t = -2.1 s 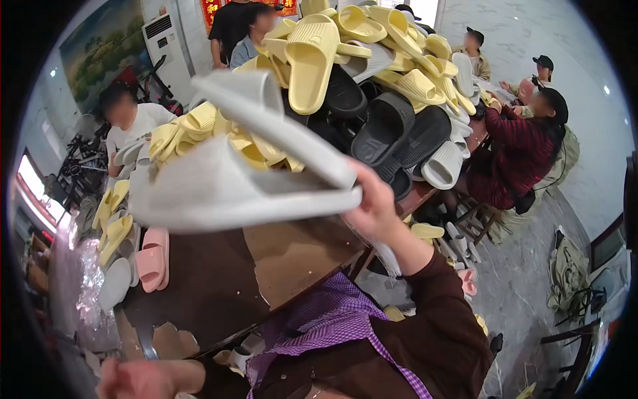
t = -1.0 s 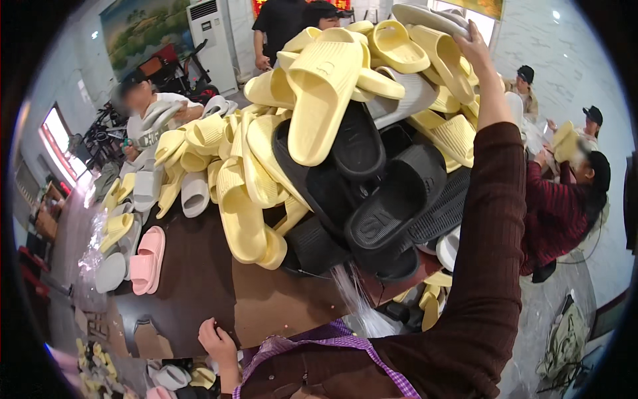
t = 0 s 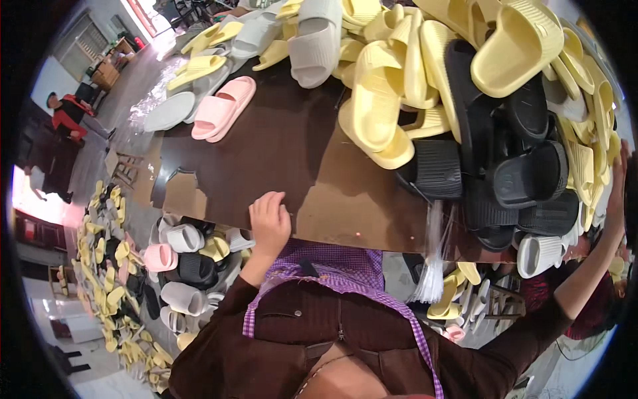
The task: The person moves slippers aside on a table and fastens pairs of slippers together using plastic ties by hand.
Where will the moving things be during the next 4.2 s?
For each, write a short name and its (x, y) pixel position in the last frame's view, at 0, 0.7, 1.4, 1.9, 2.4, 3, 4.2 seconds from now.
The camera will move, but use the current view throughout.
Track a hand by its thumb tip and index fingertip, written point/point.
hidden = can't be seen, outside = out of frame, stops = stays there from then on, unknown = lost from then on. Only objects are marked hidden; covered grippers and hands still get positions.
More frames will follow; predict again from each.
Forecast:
left hand: (281, 207)/(281, 195) (286, 214)/(286, 203) (284, 213)/(286, 202) (285, 213)/(287, 202) (296, 216)/(301, 205) (402, 217)/(420, 209) (354, 238)/(363, 223)
right hand: (621, 142)/(623, 144) (342, 210)/(342, 202) (407, 241)/(416, 228) (406, 240)/(415, 226) (390, 245)/(395, 230) (388, 250)/(393, 234) (395, 235)/(397, 224)

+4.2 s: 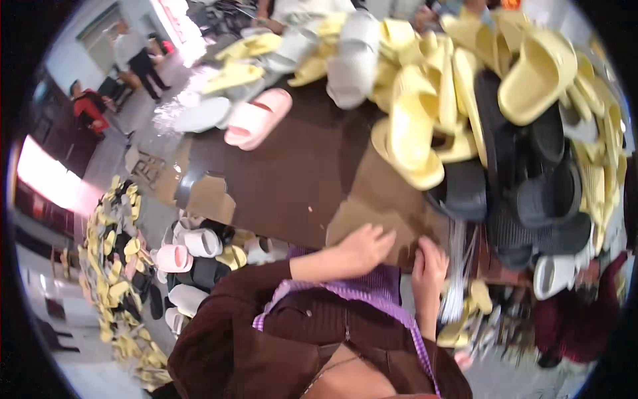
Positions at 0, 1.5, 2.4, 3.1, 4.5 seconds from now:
grey ribbed slipper: (351, 72) (351, 72) (351, 72) (278, 108) (269, 184)
grey ribbed slipper: (359, 38) (359, 38) (359, 38) (305, 69) (304, 157)
thin clear plastic tie: hidden (240, 169) (358, 178) hidden hidden
left hand: (379, 254)/(389, 240) (268, 197)/(269, 198) (329, 115)/(336, 123) (252, 145)/(254, 135) (246, 210)/(246, 194)
right hand: (420, 252)/(423, 241) (414, 218)/(415, 211) (362, 162)/(350, 163) (362, 157)/(352, 156) (353, 155)/(353, 165)

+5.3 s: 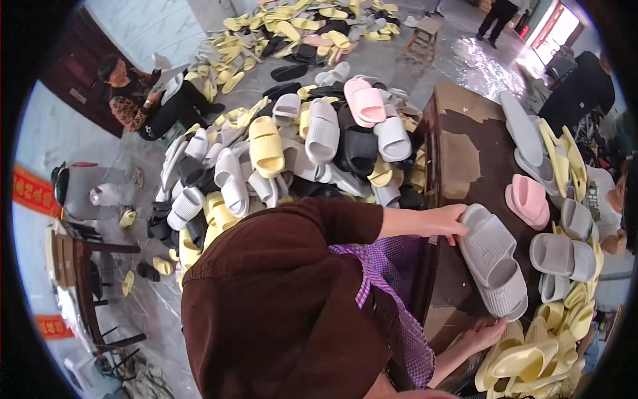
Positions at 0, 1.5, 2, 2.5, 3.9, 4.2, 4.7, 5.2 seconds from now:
grey ribbed slipper: (488, 249) (496, 252) (489, 237) (475, 248) (478, 254) stops
grey ribbed slipper: (502, 284) (505, 289) (525, 324) (485, 302) (478, 312) stops
thin clear plastic tie: hidden hidden hidden hidden (501, 288) (462, 328) (497, 306) (497, 296)
left hand: (468, 231)/(472, 222) (471, 238)/(477, 233) (459, 193)/(466, 190) (516, 216)/(523, 214) (481, 295)/(477, 295) (460, 314)/(457, 317) (483, 312)/(485, 313) (482, 312)/(489, 310)
right hand: (507, 317)/(497, 319) (512, 321)/(500, 325) (522, 377)/(519, 370) (533, 299)/(528, 302) (467, 318)/(465, 311) (491, 344)/(492, 336) (520, 303)/(520, 301) (510, 288)/(509, 287)

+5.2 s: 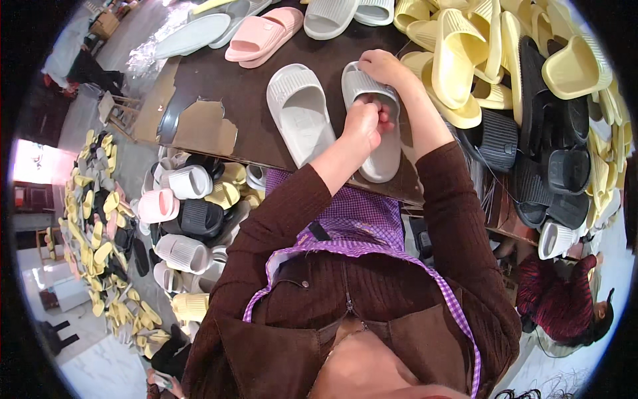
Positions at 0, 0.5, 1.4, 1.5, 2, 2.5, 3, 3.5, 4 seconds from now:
thin clear plastic tie: (365, 82) (367, 82) (370, 82) (367, 87) (353, 109) (339, 134) (352, 129) (334, 123) hidden
left hand: (380, 104)/(380, 94) (383, 101)/(389, 100) (353, 104)/(357, 103) (338, 100)/(342, 100) (322, 131)/(325, 138) (329, 145)/(333, 153) (341, 150)/(348, 158) (308, 109)/(313, 118) (310, 115)/(311, 124)
right hand: (359, 64)/(360, 63) (357, 61)/(356, 56) (371, 42)/(370, 41) (370, 42)/(370, 41) (364, 48)/(363, 48) (352, 43)/(349, 41) (358, 49)/(356, 47) (353, 52)/(349, 50) (276, 58)/(275, 57)

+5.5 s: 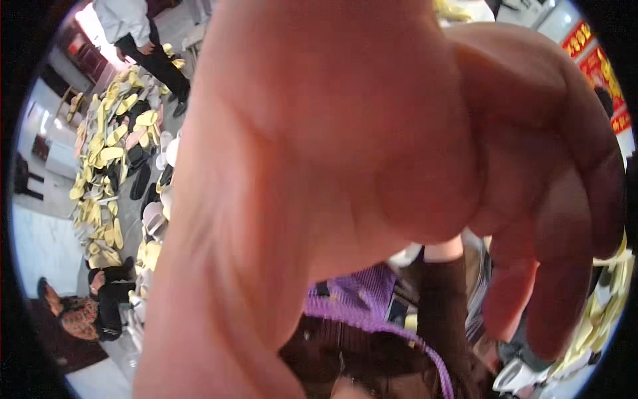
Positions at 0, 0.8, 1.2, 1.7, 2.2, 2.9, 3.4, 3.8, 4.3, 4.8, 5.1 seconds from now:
thin clear plastic tie: hidden (426, 128) (419, 128) (421, 127) (415, 128) (413, 131) (412, 133) (412, 135) (412, 126) stops
left hand: (392, 104)/(454, 56) (383, 90)/(406, 65) (418, 132)/(419, 130) (420, 127)/(420, 129) (412, 125)/(411, 130) (409, 128)/(407, 132) (413, 139)/(411, 142) (413, 131)/(412, 135) (396, 121)/(395, 113) (333, 210)/(327, 213) (343, 228)/(341, 236)
right hand: (410, 130)/(410, 125) (429, 129)/(427, 127) (431, 125)/(428, 123) (430, 127)/(428, 123) (421, 131)/(419, 126) (417, 133)/(415, 131) (418, 133)/(416, 132) (419, 131)/(417, 128) (436, 123)/(435, 120) (451, 131)/(449, 127) (444, 175)/(446, 167)

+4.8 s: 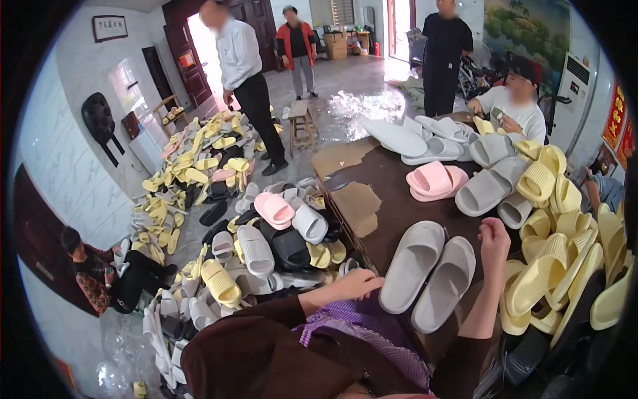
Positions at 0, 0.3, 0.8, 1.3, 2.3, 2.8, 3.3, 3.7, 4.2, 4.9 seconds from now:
grey ribbed slipper: (412, 266) (412, 262) (418, 259) (426, 242) hidden hidden hidden hidden hidden hidden
grey ribbed slipper: (444, 284) (445, 279) (451, 287) (449, 249) hidden hidden hidden hidden hidden hidden
left hand: (383, 278)/(377, 282) (386, 294)/(383, 301) (392, 300)/(391, 302) (412, 292)/(414, 290) (412, 282)/(416, 282) stops
right hand: (484, 225)/(483, 223) (472, 258)/(475, 253) (448, 316)/(464, 307) (432, 294)/(451, 279) unknown

